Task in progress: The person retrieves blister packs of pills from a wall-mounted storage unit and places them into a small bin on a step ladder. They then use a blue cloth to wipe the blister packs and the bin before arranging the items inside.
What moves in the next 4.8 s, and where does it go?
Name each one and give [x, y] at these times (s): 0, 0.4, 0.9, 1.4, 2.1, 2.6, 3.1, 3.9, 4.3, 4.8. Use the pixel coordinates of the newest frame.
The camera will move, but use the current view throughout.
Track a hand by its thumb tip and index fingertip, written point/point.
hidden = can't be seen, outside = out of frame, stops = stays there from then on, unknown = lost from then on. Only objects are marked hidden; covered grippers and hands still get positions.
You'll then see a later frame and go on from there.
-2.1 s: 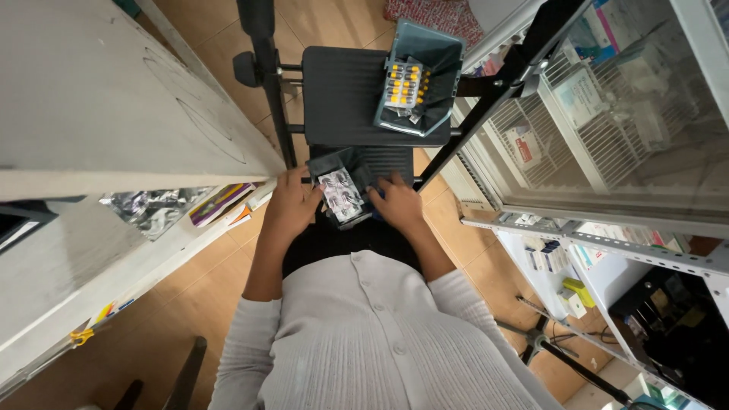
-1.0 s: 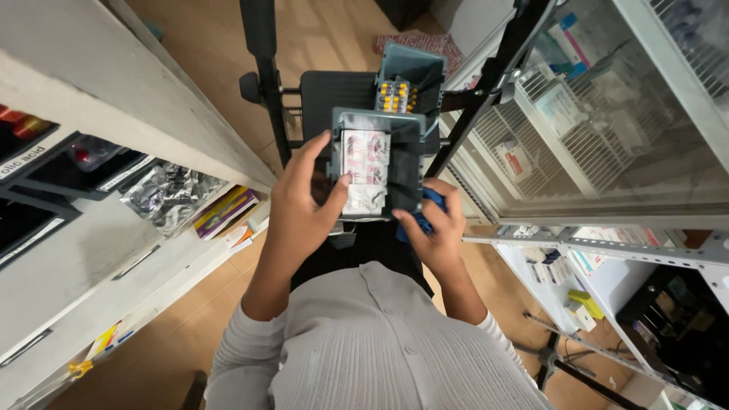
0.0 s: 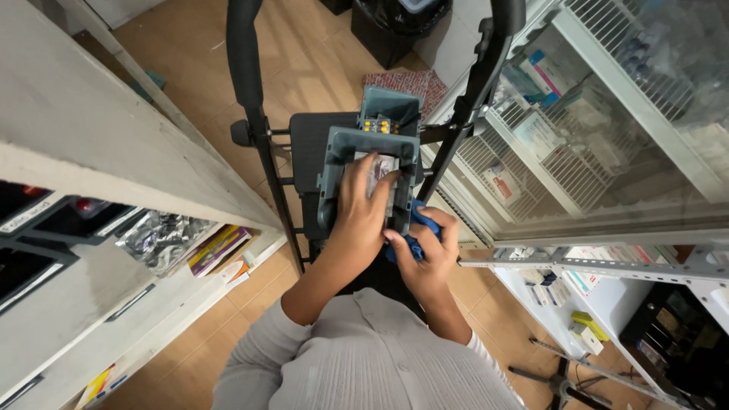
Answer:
grey plastic bin: [369, 179] [368, 185] [362, 190] [354, 196] [350, 193] [351, 190] [368, 179] [404, 169] [440, 136] [403, 112]
blue cloth: [417, 231] [415, 230] [410, 230] [403, 233] [403, 230] [405, 224] [417, 221] [450, 206] [477, 182] [443, 148]
stack of foil pill packs: [377, 180] [381, 194] [381, 199] [382, 200] [371, 188] [373, 184] [390, 184] [349, 114] [324, 146] [327, 140]
tiny single-pill foil pack: hidden hidden hidden hidden hidden hidden hidden [387, 155] [416, 127] [382, 106]
left hand: [389, 216]/[391, 174] [378, 215]/[383, 171] [381, 211]/[381, 175] [379, 208]/[378, 172] [381, 202]/[380, 171] [382, 207]/[383, 171] [395, 197]/[387, 157] [357, 120]/[333, 71] [327, 137]/[306, 113] [331, 141]/[322, 126]
right hand: [388, 233]/[406, 228] [388, 232]/[407, 232] [383, 235]/[402, 233] [378, 237]/[397, 237] [376, 234]/[395, 235] [377, 229]/[396, 231] [389, 223]/[406, 227] [426, 203]/[441, 212] [469, 167]/[470, 177] [430, 137]/[438, 146]

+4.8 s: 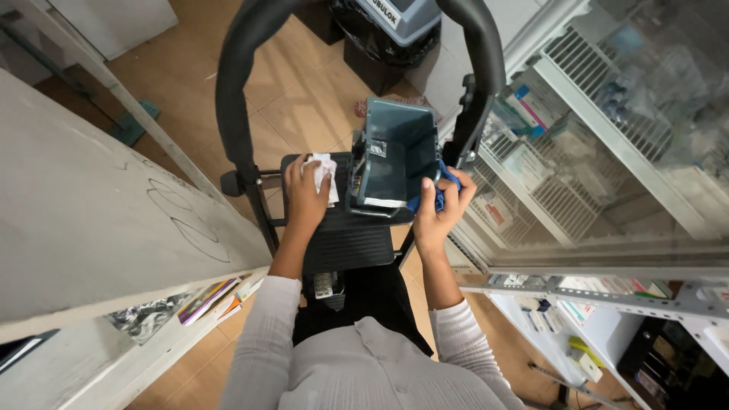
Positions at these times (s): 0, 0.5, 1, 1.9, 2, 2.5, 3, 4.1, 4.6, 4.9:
blue cloth: [440, 191] [438, 190] [436, 189] [436, 189] [437, 191] [438, 194] [444, 191] [462, 202] [470, 214] [470, 210]
left hand: [327, 176]/[317, 161] [327, 175]/[321, 174] [316, 176]/[316, 172] [352, 182]/[349, 167] [354, 179]/[351, 166] [355, 178]/[354, 166] [357, 185]/[356, 173] [369, 167]/[366, 146] [395, 161]/[388, 148] [402, 167]/[400, 165]
right hand: [426, 180]/[435, 189] [423, 181]/[431, 191] [423, 181]/[431, 191] [422, 182]/[429, 192] [422, 184]/[429, 195] [418, 189]/[432, 192] [427, 187]/[438, 188] [446, 200]/[455, 197] [463, 212]/[470, 212] [463, 211]/[468, 210]

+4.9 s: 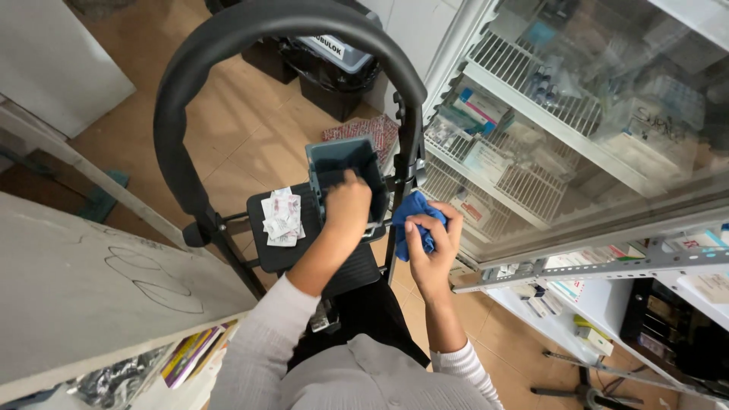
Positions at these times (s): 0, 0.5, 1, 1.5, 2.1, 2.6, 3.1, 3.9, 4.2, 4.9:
blue cloth: [416, 222] [405, 251] [401, 263] [404, 303] [396, 278] [398, 254] [385, 271] [409, 250] [396, 255] [354, 261]
tiny single-pill foil pack: hidden hidden hidden [381, 271] [368, 264] [369, 272] [359, 264] [329, 209] [320, 192] [320, 192]
left hand: [356, 192]/[354, 190] [381, 245]/[392, 223] [383, 275]/[385, 237] [376, 280]/[373, 271] [366, 277]/[371, 260] [353, 277]/[359, 270] [346, 268]/[359, 252] [334, 176]/[324, 154] [276, 187]/[268, 173] [274, 224]/[267, 210]
right hand: [409, 224]/[414, 222] [386, 254]/[401, 241] [381, 258]/[396, 260] [410, 319]/[425, 293] [385, 273]/[396, 276] [396, 255]/[406, 256] [372, 268]/[384, 270] [406, 244]/[415, 243] [390, 248]/[398, 245] [348, 257]/[353, 252]

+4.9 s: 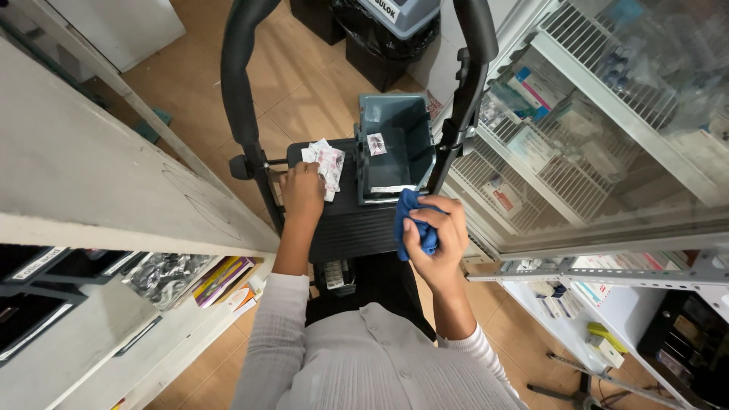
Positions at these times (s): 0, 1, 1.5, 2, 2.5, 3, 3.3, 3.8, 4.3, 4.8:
blue cloth: [415, 223] [433, 204] [435, 223] [410, 247] [411, 245] [425, 259] [414, 247] [435, 220] [469, 223] [420, 220]
small square foil pill pack: hidden [398, 227] [393, 224] [391, 219] [389, 214] [398, 218] [395, 222] [390, 228] [415, 131] [397, 148]
left hand: [320, 181]/[315, 166] [384, 233]/[377, 227] [377, 227]/[370, 220] [384, 237]/[400, 213] [390, 238]/[395, 215] [397, 242]/[396, 215] [384, 240]/[398, 219] [386, 223]/[391, 212] [419, 113]/[412, 90] [338, 173]/[325, 154]
right hand: [408, 219]/[416, 213] [425, 199]/[437, 194] [425, 222]/[437, 215] [391, 248]/[404, 242] [398, 240]/[410, 235] [418, 255]/[429, 241] [402, 248]/[417, 238] [427, 217]/[439, 210] [462, 217]/[473, 211] [410, 217]/[420, 208]

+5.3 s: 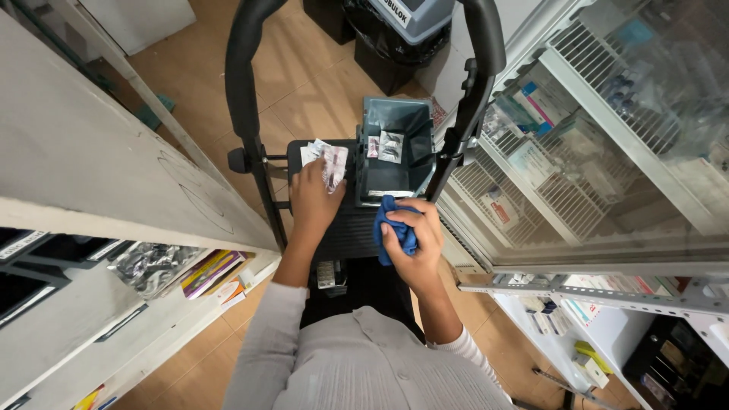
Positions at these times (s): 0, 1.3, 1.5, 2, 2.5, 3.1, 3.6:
blue cloth: [394, 228] [394, 232] [399, 255] [388, 230] [405, 229] [392, 261] [394, 247]
long pink-printed foil pill pack: [334, 166] [351, 218] [363, 226] [357, 235] [369, 236] [393, 226] [412, 219]
left hand: [341, 185]/[320, 159] [336, 212]/[357, 194] [368, 224]/[370, 194] [321, 223]/[383, 196] [336, 232]/[386, 202] [373, 228]/[382, 208] [371, 230]/[401, 214]
right hand: [384, 225]/[392, 215] [383, 232]/[389, 221] [391, 251]/[395, 235] [373, 229]/[382, 219] [394, 222]/[404, 216] [386, 264]/[393, 247] [379, 243]/[388, 237]

